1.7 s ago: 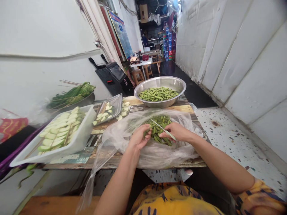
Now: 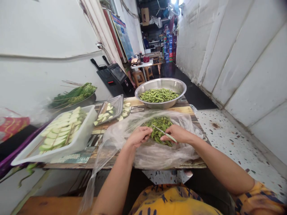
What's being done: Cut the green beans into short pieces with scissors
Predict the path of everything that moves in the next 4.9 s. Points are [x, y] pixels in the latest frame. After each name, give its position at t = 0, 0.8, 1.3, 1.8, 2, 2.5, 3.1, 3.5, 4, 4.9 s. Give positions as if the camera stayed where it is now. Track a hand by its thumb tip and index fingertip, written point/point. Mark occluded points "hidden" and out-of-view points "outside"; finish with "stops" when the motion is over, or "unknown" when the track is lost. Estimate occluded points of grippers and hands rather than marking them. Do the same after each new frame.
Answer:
scissors with pale green handles: [165, 133] [164, 131] [164, 133] [170, 119] [173, 116] [174, 118] [175, 116] [173, 117] [172, 114] [165, 127]
clear plastic bag of green beans: [155, 143] [155, 143] [155, 143] [155, 143] [155, 143] [156, 133] [154, 132] [156, 132] [153, 133] [152, 133]
handful of green bean pods: [148, 134] [148, 130] [145, 130] [149, 77] hidden hidden hidden hidden hidden hidden
handful of green bean pods: hidden hidden hidden hidden hidden hidden hidden [159, 119] [151, 118] [153, 122]
left hand: [155, 130]/[150, 134] [151, 121]/[150, 125] [147, 123]/[147, 126] [151, 76]/[148, 70] [155, 122]/[158, 125] [141, 113]/[145, 106] [154, 114]/[155, 114] [163, 123]/[164, 120] [155, 118]/[155, 117] [160, 121]/[158, 122]
right hand: [159, 139]/[171, 141] [157, 134]/[164, 138] [158, 138]/[168, 141] [164, 120]/[169, 126] [167, 116]/[169, 122] [172, 116]/[172, 114] [171, 116]/[175, 111] [171, 116]/[173, 110] [171, 117]/[173, 113] [159, 130]/[167, 136]

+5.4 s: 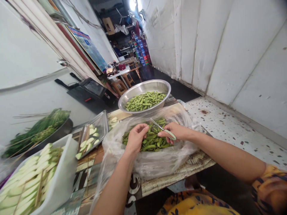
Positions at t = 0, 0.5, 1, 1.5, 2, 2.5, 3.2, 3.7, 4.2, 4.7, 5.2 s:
left hand: [150, 127]/[147, 127] [149, 126]/[147, 127] [145, 128]/[141, 127] [151, 130]/[147, 131] [152, 125]/[152, 125] [156, 131]/[154, 132] [156, 133]/[154, 134] [145, 127]/[142, 126] [149, 127]/[145, 128] [153, 128]/[149, 130] [152, 130]/[150, 128]

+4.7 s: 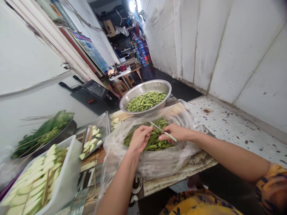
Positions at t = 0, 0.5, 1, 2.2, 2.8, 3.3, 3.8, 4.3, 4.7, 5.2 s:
left hand: [154, 128]/[150, 130] [153, 131]/[151, 128] [151, 132]/[149, 133] [153, 132]/[150, 134] [150, 126]/[146, 129] [148, 129]/[144, 128] [154, 140]/[153, 138] [149, 126]/[147, 132] [154, 130]/[151, 133] [154, 131]/[152, 134]
right hand: [158, 139]/[166, 140] [159, 141]/[170, 142] [158, 136]/[166, 137] [159, 140]/[171, 142] [157, 138]/[167, 141] [157, 137]/[167, 139] [158, 134]/[169, 137] [160, 142]/[173, 146] [160, 141]/[171, 143] [159, 141]/[171, 142]

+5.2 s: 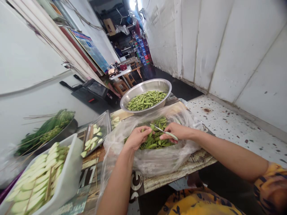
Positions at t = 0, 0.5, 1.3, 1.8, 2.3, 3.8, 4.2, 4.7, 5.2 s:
scissors with pale green handles: [165, 133] [164, 131] [164, 132] [165, 127] [166, 124] [165, 129] [165, 128] [165, 128] [167, 121]
handful of green bean pods: [148, 130] [147, 127] [147, 133] [144, 127] [150, 130] [149, 135] [146, 129] [146, 127] [116, 96]
left hand: [154, 129]/[152, 133] [153, 126]/[150, 128] [151, 127]/[149, 128] [151, 126]/[150, 123] [156, 132]/[157, 132] [157, 128]/[156, 132] [152, 123]/[150, 123] [154, 125]/[151, 123] [125, 89]/[122, 90]
right hand: [159, 139]/[170, 140] [157, 137]/[167, 141] [158, 139]/[169, 141] [158, 133]/[167, 135] [158, 130]/[169, 133] [159, 135]/[167, 137] [157, 132]/[167, 138] [157, 132]/[164, 137] [159, 123]/[167, 129]

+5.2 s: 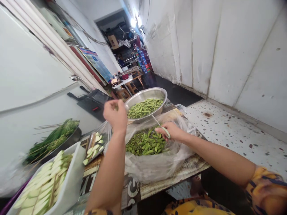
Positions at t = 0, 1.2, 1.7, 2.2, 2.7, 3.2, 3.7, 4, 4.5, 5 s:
scissors with pale green handles: [162, 127] [160, 136] [160, 136] [161, 137] [160, 135] [160, 133] [161, 132] [161, 132] [160, 135] [160, 137]
handful of green bean pods: hidden [144, 133] [147, 133] [148, 136] [147, 131] [149, 132] [143, 137] [146, 144] [143, 133] [148, 133]
left hand: [122, 100]/[120, 101] [149, 131]/[148, 131] [151, 133]/[150, 132] [153, 136]/[152, 136] [149, 131]/[146, 131] [152, 134]/[149, 133] [146, 137]/[147, 133] [153, 146]/[152, 145] [148, 134]/[146, 132] [152, 135]/[148, 135]
right hand: [154, 130]/[162, 135] [155, 142]/[164, 142] [154, 142]/[164, 143] [155, 143]/[167, 145] [153, 138]/[163, 142] [153, 138]/[162, 143] [154, 138]/[163, 140] [154, 137]/[162, 140] [154, 142]/[164, 143] [154, 142]/[163, 144]

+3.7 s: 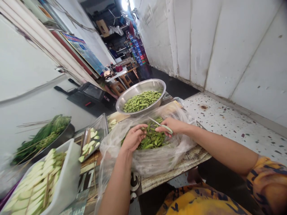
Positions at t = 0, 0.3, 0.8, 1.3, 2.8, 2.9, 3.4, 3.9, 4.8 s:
handful of green bean pods: [143, 131] [146, 138] [142, 127] [147, 127] [150, 127] [150, 128] [142, 133] [139, 128] [141, 128]
left hand: [145, 131]/[147, 126] [153, 140]/[152, 138] [148, 127]/[145, 126] [152, 128]/[147, 129] [153, 129]/[151, 126] [153, 129]/[151, 127] [145, 135]/[147, 133] [145, 127]/[144, 127] [146, 125]/[146, 128]

